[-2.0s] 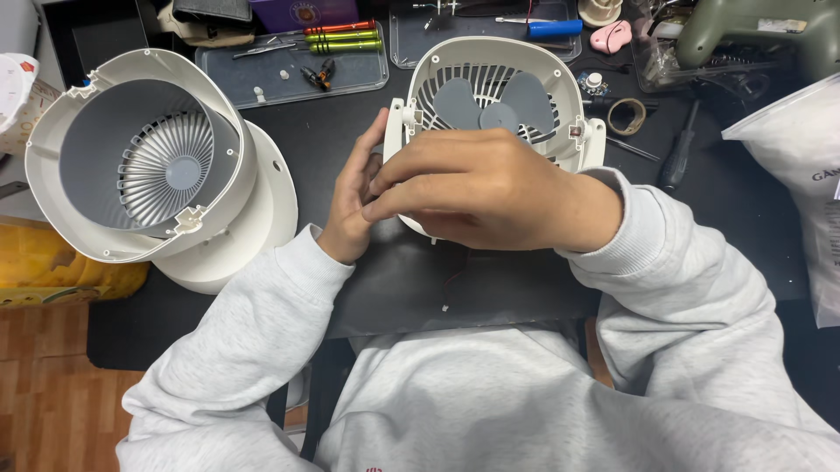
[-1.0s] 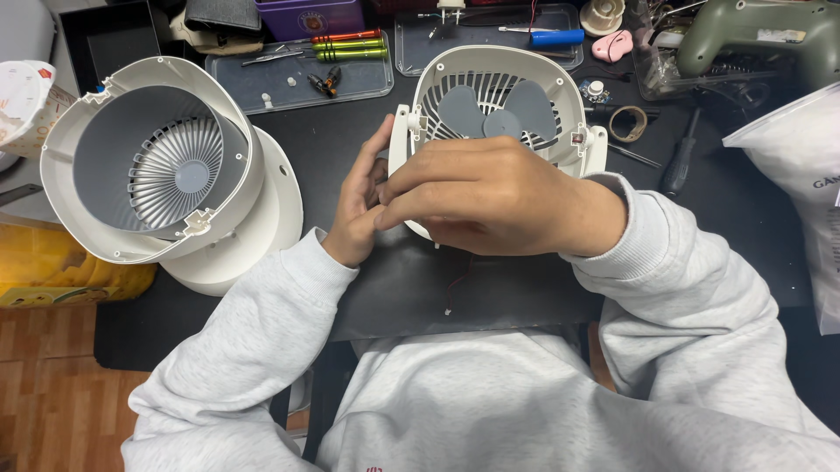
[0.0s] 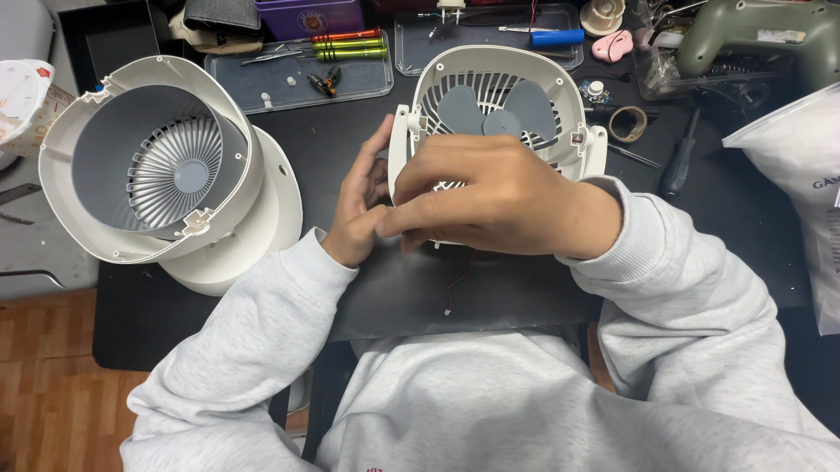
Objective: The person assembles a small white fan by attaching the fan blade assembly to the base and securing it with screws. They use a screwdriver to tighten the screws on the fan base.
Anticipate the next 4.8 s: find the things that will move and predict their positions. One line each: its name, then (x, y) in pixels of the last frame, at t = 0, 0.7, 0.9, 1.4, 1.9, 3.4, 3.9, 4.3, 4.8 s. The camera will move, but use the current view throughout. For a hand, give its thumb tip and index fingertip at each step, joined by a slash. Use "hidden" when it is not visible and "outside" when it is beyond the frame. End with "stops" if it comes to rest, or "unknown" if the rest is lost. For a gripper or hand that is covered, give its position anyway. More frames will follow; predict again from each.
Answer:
right hand: (394, 235)/(384, 225) (404, 212)/(373, 222) (409, 208)/(371, 214) (410, 196)/(373, 221) (407, 195)/(384, 218) (403, 220)/(391, 228) (400, 226)/(387, 231) (412, 228)/(397, 230) (417, 188)/(383, 220)

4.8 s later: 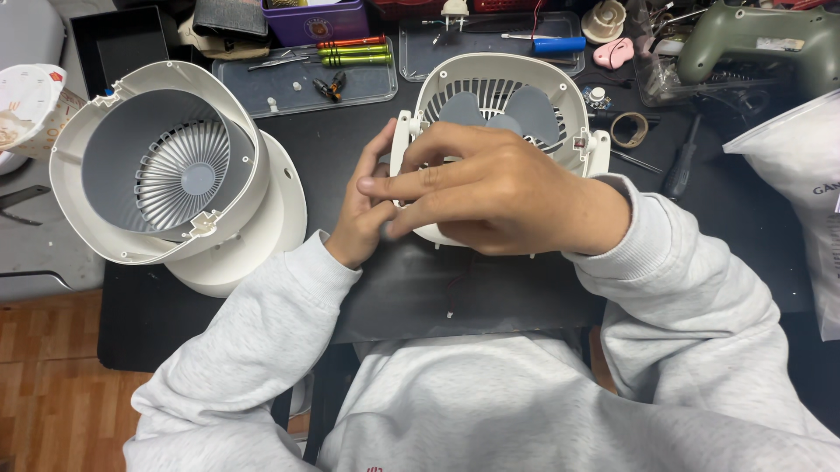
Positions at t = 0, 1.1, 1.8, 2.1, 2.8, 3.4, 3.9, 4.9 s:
left hand: (397, 204)/(395, 121) (421, 213)/(396, 121) (410, 197)/(395, 122) (400, 196)/(398, 121) (399, 194)/(398, 121) (397, 195)/(397, 122) (414, 199)/(396, 123) (403, 185)/(399, 124)
right hand: (422, 192)/(388, 223) (400, 206)/(367, 208) (402, 207)/(373, 221) (402, 207)/(374, 218) (408, 204)/(378, 216) (405, 202)/(375, 215) (411, 209)/(372, 223) (420, 207)/(371, 225)

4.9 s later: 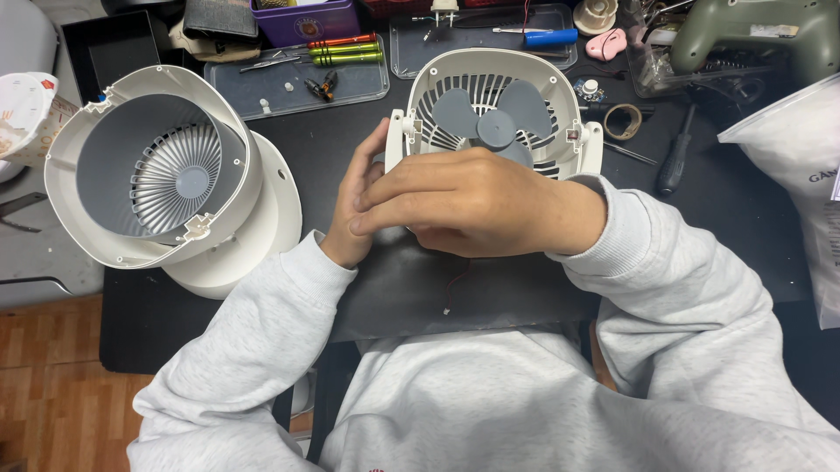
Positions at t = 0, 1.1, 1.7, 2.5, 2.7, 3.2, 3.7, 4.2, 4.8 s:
left hand: (394, 184)/(389, 122) (397, 188)/(389, 121) (399, 194)/(389, 120) (397, 191)/(389, 121) (395, 193)/(388, 121) (387, 200)/(387, 120) (400, 180)/(388, 121) (392, 196)/(388, 121) (399, 190)/(388, 121)
right hand: (410, 205)/(360, 225) (403, 207)/(363, 224) (403, 214)/(365, 224) (400, 213)/(361, 226) (399, 220)/(362, 228) (382, 226)/(358, 223) (399, 206)/(357, 222) (398, 215)/(358, 226) (398, 213)/(360, 229)

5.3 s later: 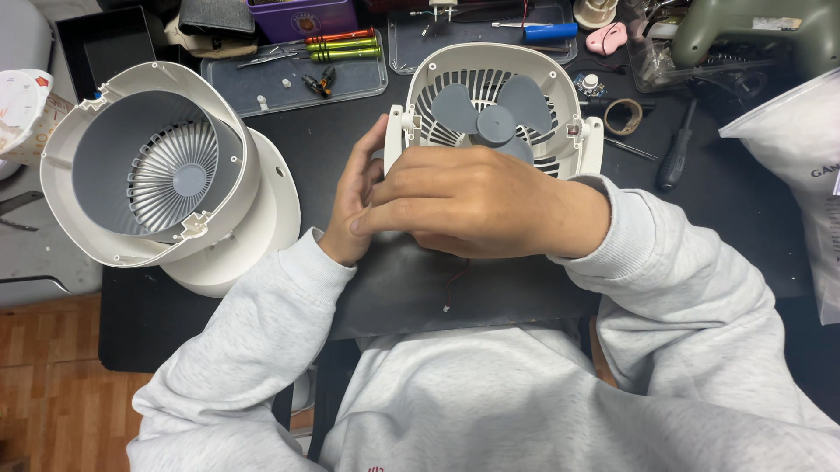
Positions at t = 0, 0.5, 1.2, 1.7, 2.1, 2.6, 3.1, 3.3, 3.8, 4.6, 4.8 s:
left hand: (391, 193)/(386, 116) (391, 201)/(389, 117) (391, 199)/(386, 117) (396, 198)/(387, 116) (393, 201)/(386, 117) (396, 189)/(385, 117) (394, 178)/(384, 117) (393, 180)/(382, 117) (392, 177)/(385, 116) (382, 196)/(384, 116) (386, 172)/(383, 119)
right hand: (396, 218)/(356, 224) (391, 199)/(364, 228) (389, 207)/(355, 227) (389, 215)/(358, 228) (386, 215)/(357, 230) (393, 213)/(354, 228) (405, 196)/(352, 217) (390, 221)/(349, 214) (412, 202)/(354, 217) (388, 206)/(353, 224) (416, 186)/(359, 219)

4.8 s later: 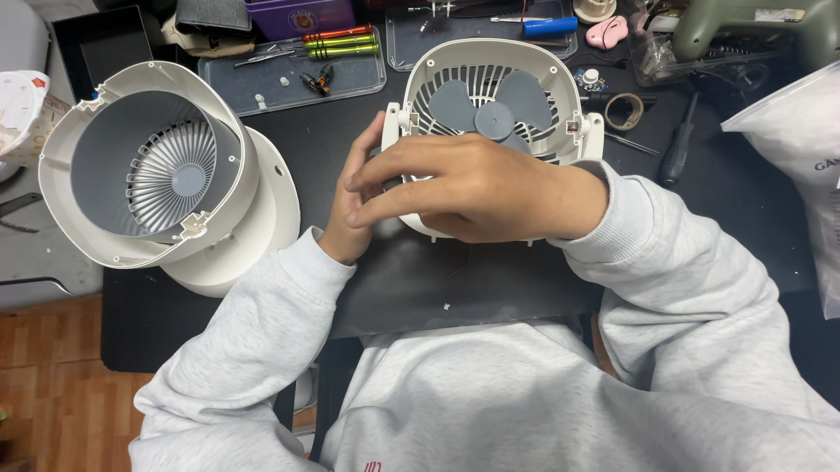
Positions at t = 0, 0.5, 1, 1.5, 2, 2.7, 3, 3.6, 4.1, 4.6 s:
white fan housing with gray blades and U-shaped bracket: (492, 134) (493, 132) (457, 141) (458, 137) (463, 135) (464, 136) stops
red-handled precision screwdriver: hidden hidden (459, 121) (535, 128) (566, 176) (563, 197) (567, 203) (564, 216) (564, 207) (559, 201)
left hand: (384, 171)/(380, 116) (404, 194)/(382, 114) (364, 170)/(347, 113) (371, 161)/(342, 109) (461, 247)/(476, 247) (461, 233)/(479, 235) stops
right hand: (414, 185)/(356, 218) (393, 200)/(365, 220) (448, 124)/(451, 66) (536, 119)/(545, 74) (557, 175)/(566, 146) (535, 215)/(555, 195) (534, 225)/(550, 218) (533, 238)/(544, 236) (523, 240)/(539, 226) (520, 231)/(536, 219)

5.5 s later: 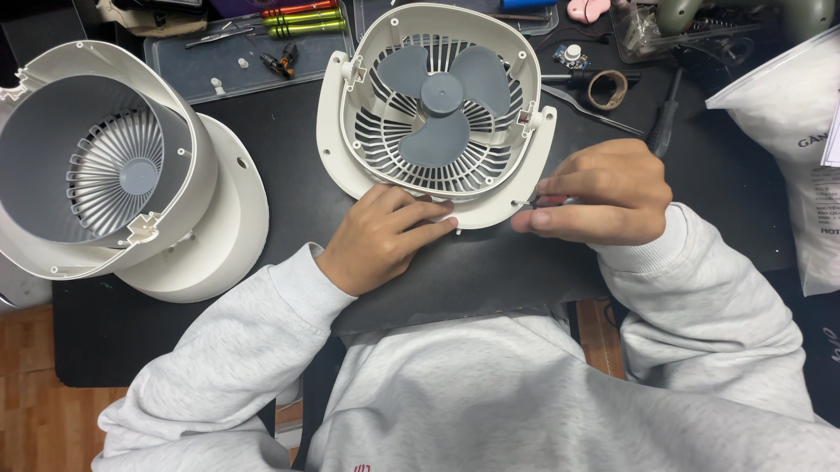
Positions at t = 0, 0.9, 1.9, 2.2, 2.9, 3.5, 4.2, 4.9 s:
right hand: (516, 222)/(529, 225) (525, 225)/(514, 247) (499, 230)/(503, 231) (498, 235)/(505, 231) (503, 229)/(508, 223) (513, 210)/(503, 216) (507, 243)/(518, 220) (511, 209)/(503, 205)

